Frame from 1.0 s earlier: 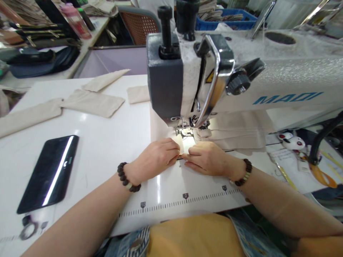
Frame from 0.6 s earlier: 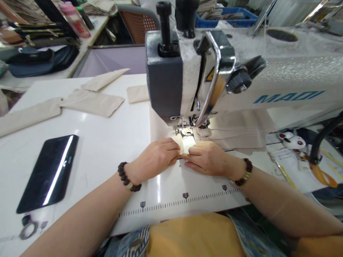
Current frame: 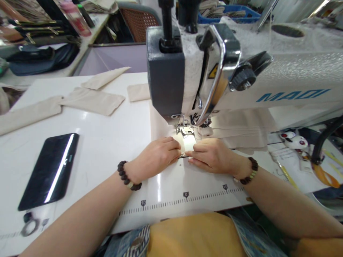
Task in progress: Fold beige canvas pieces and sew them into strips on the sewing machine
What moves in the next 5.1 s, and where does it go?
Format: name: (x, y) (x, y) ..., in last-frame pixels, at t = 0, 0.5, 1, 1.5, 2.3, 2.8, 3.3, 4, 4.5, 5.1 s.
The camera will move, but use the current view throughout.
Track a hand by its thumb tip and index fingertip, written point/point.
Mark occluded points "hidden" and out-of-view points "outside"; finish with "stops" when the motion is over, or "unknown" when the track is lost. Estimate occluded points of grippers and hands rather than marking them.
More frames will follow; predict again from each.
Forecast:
beige canvas piece: (167, 131) (167, 128) (164, 125) (160, 117) (143, 146) (145, 148) (144, 136) (140, 127) (122, 123) (169, 145)
left hand: (182, 157)/(180, 157) (178, 156)/(180, 156) (176, 148)/(177, 148) (174, 138)/(175, 139) (181, 158)/(175, 161) (180, 159)/(178, 162) (173, 144)/(178, 145) (170, 136)/(178, 133) (124, 127)/(133, 104) (176, 161)/(176, 155)
right hand: (188, 161)/(188, 158) (186, 161)/(183, 154) (184, 151)/(181, 144) (183, 147)/(180, 138) (190, 146)/(179, 141) (188, 156)/(184, 157) (190, 145)/(180, 139) (189, 145)/(180, 138) (190, 145)/(181, 140) (190, 152)/(185, 152)

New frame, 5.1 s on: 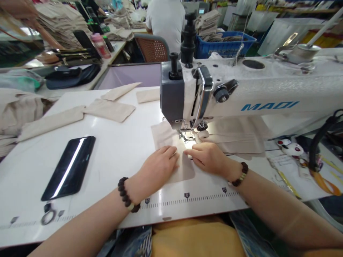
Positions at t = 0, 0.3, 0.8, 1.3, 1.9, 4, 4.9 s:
beige canvas piece: (173, 148) (170, 138) (169, 135) (169, 133) (166, 130) (151, 143) (149, 130)
left hand: (178, 162)/(178, 158) (176, 147)/(176, 146) (175, 142)/(175, 142) (174, 141)/(175, 141) (180, 149)/(180, 151) (179, 149)/(183, 151) (175, 140)/(178, 139)
right hand: (191, 155)/(187, 155) (191, 154)/(185, 153) (191, 151)/(183, 146) (191, 151)/(182, 144) (191, 151)/(183, 148) (192, 151)/(185, 149) (192, 149)/(183, 143)

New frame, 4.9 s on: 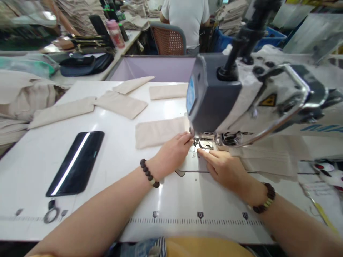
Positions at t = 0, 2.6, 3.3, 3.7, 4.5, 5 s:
beige canvas piece: (162, 131) (164, 107) stops
beige canvas piece: hidden (273, 189) (177, 193) (176, 182) stops
left hand: (190, 147)/(193, 145) (192, 242)/(200, 213) (142, 196)/(148, 190) (143, 184)/(143, 179) (140, 183)/(148, 173) (139, 183)/(147, 173)
right hand: (209, 160)/(198, 151) (276, 244)/outside outside/(219, 214) (211, 194)/(203, 173) (207, 192)/(200, 183) (205, 190)/(201, 182)

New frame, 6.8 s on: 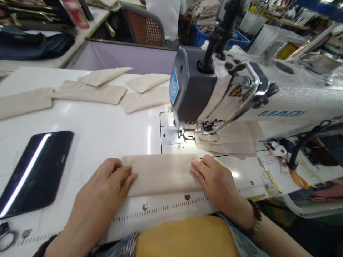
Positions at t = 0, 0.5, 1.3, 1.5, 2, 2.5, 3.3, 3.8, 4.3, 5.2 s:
beige canvas piece: (162, 173) (163, 174) (161, 174) (164, 155) (168, 135) (170, 133) (170, 132) (169, 130) (164, 124) (156, 116)
left hand: (133, 174)/(132, 172) (164, 176)/(161, 160) (159, 193)/(155, 179) (163, 160)/(158, 153) (177, 148)/(178, 138) (177, 144)/(178, 137) (176, 142)/(178, 135) (180, 154)/(180, 153) (178, 144)/(179, 143) (178, 144)/(177, 141)
right hand: (195, 166)/(193, 165) (170, 183)/(167, 164) (170, 183)/(168, 163) (182, 170)/(179, 163) (190, 151)/(183, 149) (190, 150)/(182, 146) (191, 149)/(183, 146) (190, 155)/(185, 155) (191, 149)/(182, 141) (192, 150)/(183, 146)

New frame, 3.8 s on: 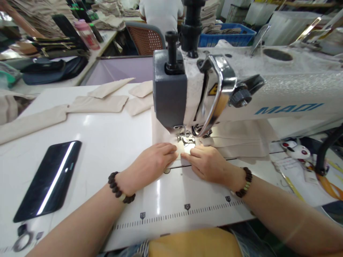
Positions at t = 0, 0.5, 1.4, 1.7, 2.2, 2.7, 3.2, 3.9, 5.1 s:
beige canvas piece: (166, 134) (162, 129) (153, 121) (148, 161) (148, 159) (146, 145) (144, 136) (138, 144) (169, 141)
left hand: (178, 159)/(179, 158) (176, 149)/(178, 148) (176, 149)/(176, 146) (183, 177)/(182, 170) (179, 169)/(180, 169) (175, 155)/(179, 154) (172, 145)/(178, 143) (143, 151)/(155, 140) (174, 149)/(172, 148)
right hand: (189, 160)/(185, 160) (191, 153)/(181, 146) (191, 154)/(183, 150) (195, 161)/(187, 162) (192, 168)/(186, 168) (190, 156)/(182, 152) (190, 154)/(181, 146) (192, 154)/(182, 149) (191, 159)/(185, 158)

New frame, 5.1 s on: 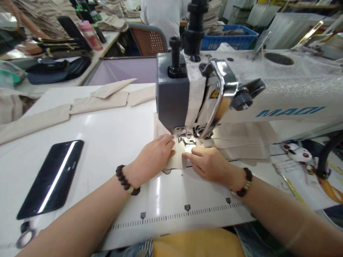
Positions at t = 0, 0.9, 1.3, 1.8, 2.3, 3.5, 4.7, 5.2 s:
beige canvas piece: (169, 141) (166, 137) (165, 134) (162, 128) (160, 127) (147, 149) (146, 127) (151, 94)
left hand: (174, 149)/(173, 149) (172, 143)/(173, 144) (177, 160)/(179, 162) (177, 148)/(178, 148) (177, 144)/(179, 145) (177, 161)/(178, 163) (167, 143)/(169, 139) (167, 145)/(166, 133)
right hand: (191, 160)/(185, 159) (192, 156)/(183, 150) (191, 161)/(184, 159) (190, 155)/(182, 147) (191, 155)/(182, 148) (191, 160)/(184, 159) (191, 154)/(181, 147) (218, 139)/(218, 141)

